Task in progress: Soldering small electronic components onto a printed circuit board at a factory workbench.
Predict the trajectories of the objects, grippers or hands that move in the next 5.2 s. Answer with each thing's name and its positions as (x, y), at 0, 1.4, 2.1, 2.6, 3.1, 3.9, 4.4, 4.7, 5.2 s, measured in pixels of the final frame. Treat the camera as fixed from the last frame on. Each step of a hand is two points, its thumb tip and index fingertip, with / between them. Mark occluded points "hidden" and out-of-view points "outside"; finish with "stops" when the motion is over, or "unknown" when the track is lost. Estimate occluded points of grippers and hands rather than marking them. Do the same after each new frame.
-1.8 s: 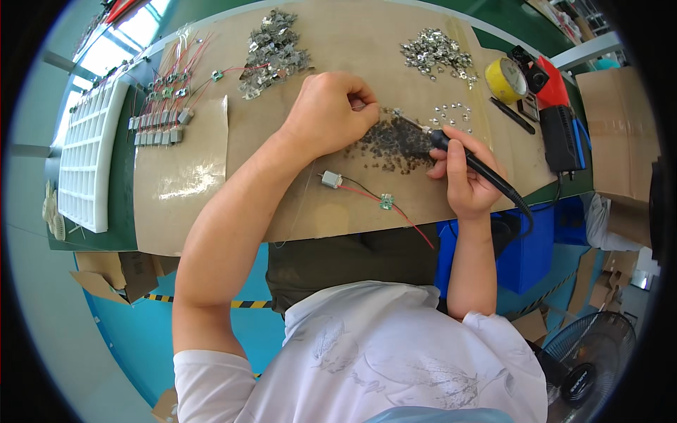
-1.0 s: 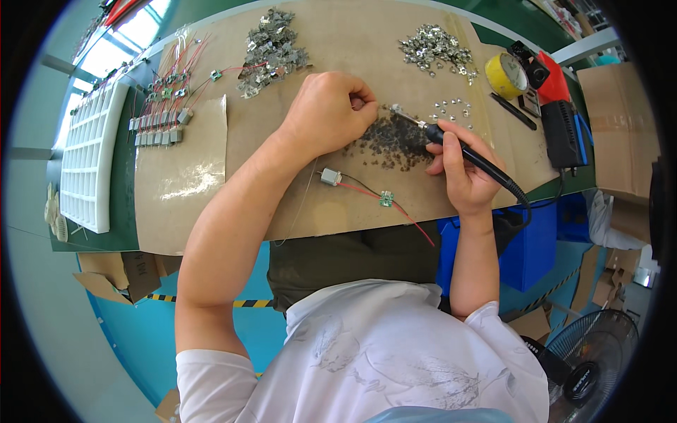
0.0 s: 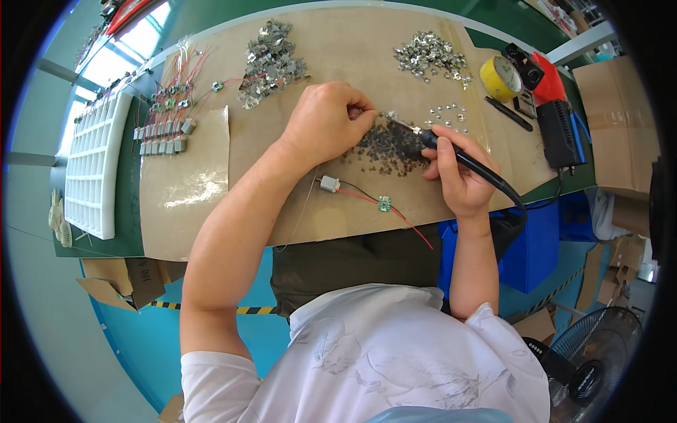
black soldering iron: (449, 149) (433, 146) (445, 135) (446, 139) (448, 153) (445, 151) (445, 151) (469, 141) (461, 144)
thin solder wire: (310, 191) (308, 190) (307, 180) (307, 190) (307, 199) (305, 207) (306, 207) hidden hidden
small motor with red wires and green circuit board: (366, 197) (361, 172) (355, 151) (373, 143) (378, 135) stops
left hand: (370, 115)/(365, 107) (385, 162)/(390, 152) (380, 129)/(378, 127) (369, 115)/(365, 109) stops
right hand: (437, 143)/(435, 127) (397, 159)/(408, 127) (413, 136)/(425, 115) (423, 149)/(434, 118) (437, 150)/(439, 132) (433, 148)/(436, 132) (435, 147)/(436, 133) (460, 138)/(464, 119) (445, 145)/(446, 123)

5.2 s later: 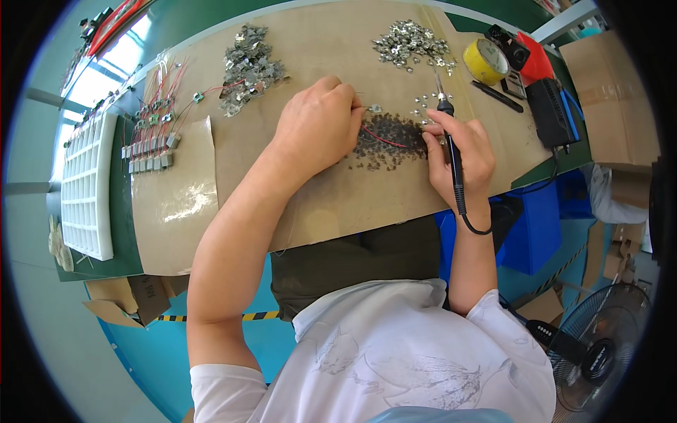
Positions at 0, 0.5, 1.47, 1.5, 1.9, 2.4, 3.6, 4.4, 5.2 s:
black soldering iron: (450, 132) (429, 122) (427, 123) (427, 122) (426, 125) (426, 124) (453, 160) stops
thin solder wire: hidden hidden hidden hidden (297, 210) (284, 195) (316, 211) (316, 214) (311, 216)
small motor with red wires and green circuit board: (365, 131) (365, 130) (364, 130) (364, 130) (364, 130) (320, 132) (325, 93) stops
small square metal contact plate: (376, 108) (375, 108) (374, 109) (374, 109) (374, 109) (340, 87) hidden hidden hidden
small shiny metal contact tab: (425, 126) (405, 120) stops
right hand: (433, 134)/(431, 112) (417, 123)/(411, 105) (415, 125)/(411, 104) (415, 125)/(410, 105) (414, 124)/(409, 105) (415, 125)/(411, 106) (443, 150)/(446, 140) stops

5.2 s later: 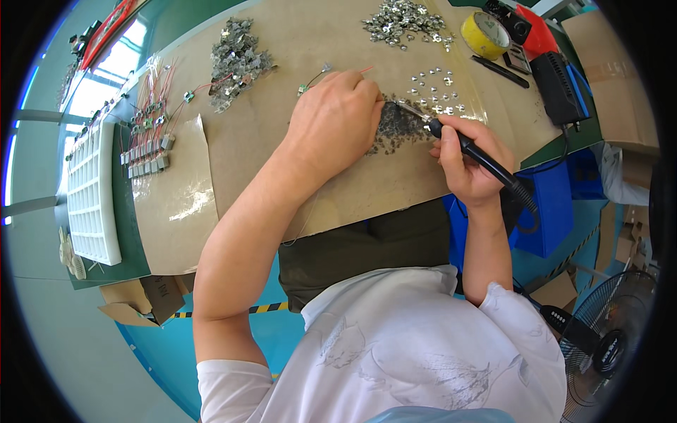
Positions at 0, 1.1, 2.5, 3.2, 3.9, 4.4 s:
small motor with red wires and green circuit board: (314, 78) (314, 78) (370, 76) (384, 97) hidden hidden
left hand: (377, 104)/(371, 100) (372, 93)/(368, 88) (360, 80)/(355, 75) (379, 99)/(378, 95) stops

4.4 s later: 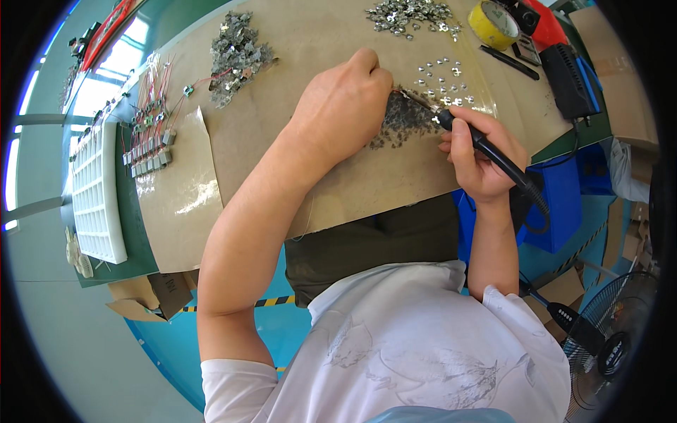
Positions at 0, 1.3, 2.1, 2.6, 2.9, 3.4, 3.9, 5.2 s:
black soldering iron: (464, 132) (468, 133) (495, 29) (291, 25) (296, 25) (431, 39) (416, 42) (421, 36)
small square metal contact plate: hidden hidden hidden hidden (275, 50) (393, 50) (392, 58) hidden
left hand: (386, 91)/(383, 88) (386, 92)/(383, 88) (389, 97)/(387, 94) (397, 94)/(394, 90) (400, 94)/(398, 92) (387, 95)/(387, 93) (382, 83)/(383, 80) outside
right hand: (452, 121)/(455, 110) (462, 120)/(460, 109) (471, 16)/outside (283, 48)/(263, 35) (291, 45)/(271, 34) (402, 47)/(389, 23) (399, 51)/(389, 33) (406, 43)/(398, 24)

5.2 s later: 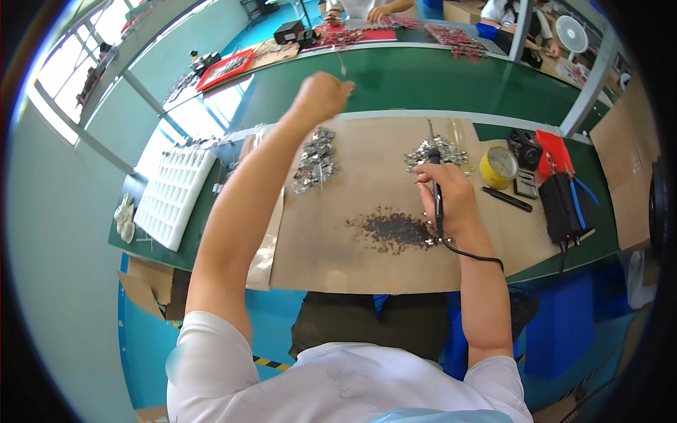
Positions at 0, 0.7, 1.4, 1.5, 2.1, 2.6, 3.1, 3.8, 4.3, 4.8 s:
black soldering iron: (436, 180) (421, 193) (422, 193) (425, 197) (425, 190) (420, 195) (451, 208) (444, 239) stops
thin solder wire: hidden hidden hidden hidden hidden (337, 243) (339, 251) (335, 257) stops
small motor with red wires and green circuit board: (343, 66) (302, 107) (302, 107) (302, 107) (302, 107) hidden hidden hidden hidden hidden
small motor with red wires and green circuit board: hidden hidden (243, 190) (245, 197) (365, 260) stops
left hand: (354, 88)/(341, 99) (259, 203)/(247, 202) (257, 202)/(247, 200) (247, 189)/(245, 193) (335, 254)/(340, 238) (381, 175)/(379, 176) (385, 179)/(380, 181) (385, 206)/(381, 202) stops
right hand: (426, 184)/(421, 170) (417, 203)/(405, 191) (417, 203)/(407, 190) (417, 203)/(408, 190) (416, 201)/(408, 186) (411, 209)/(403, 195) (439, 210)/(441, 182) (435, 232)/(436, 222) stops

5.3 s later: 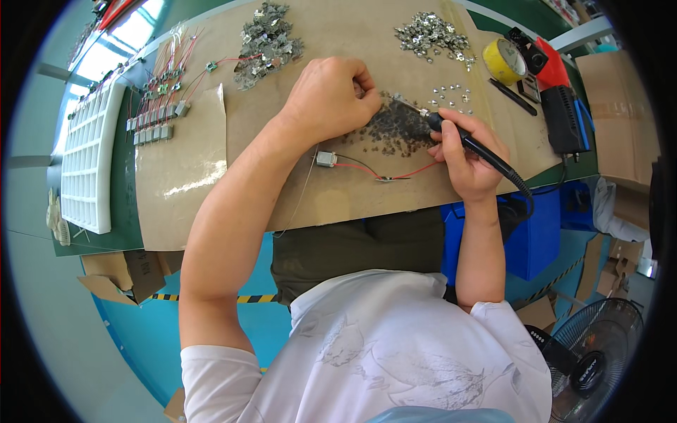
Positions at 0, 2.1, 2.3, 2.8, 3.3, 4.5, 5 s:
black soldering iron: (455, 134) (442, 145) (436, 140) (444, 126) (460, 127) (456, 134) (455, 134)
thin solder wire: hidden (310, 161) (308, 163) (314, 162) hidden (305, 195) (304, 196)
small motor with red wires and green circuit board: (367, 170) (367, 148) (364, 140) (359, 127) (380, 136) (388, 123) (387, 123)
right hand: (444, 125)/(443, 112) (410, 148)/(412, 132) (410, 135)/(410, 123) (418, 126)/(423, 109) (444, 131)/(450, 104) (444, 126)/(444, 113) (444, 127)/(443, 114)

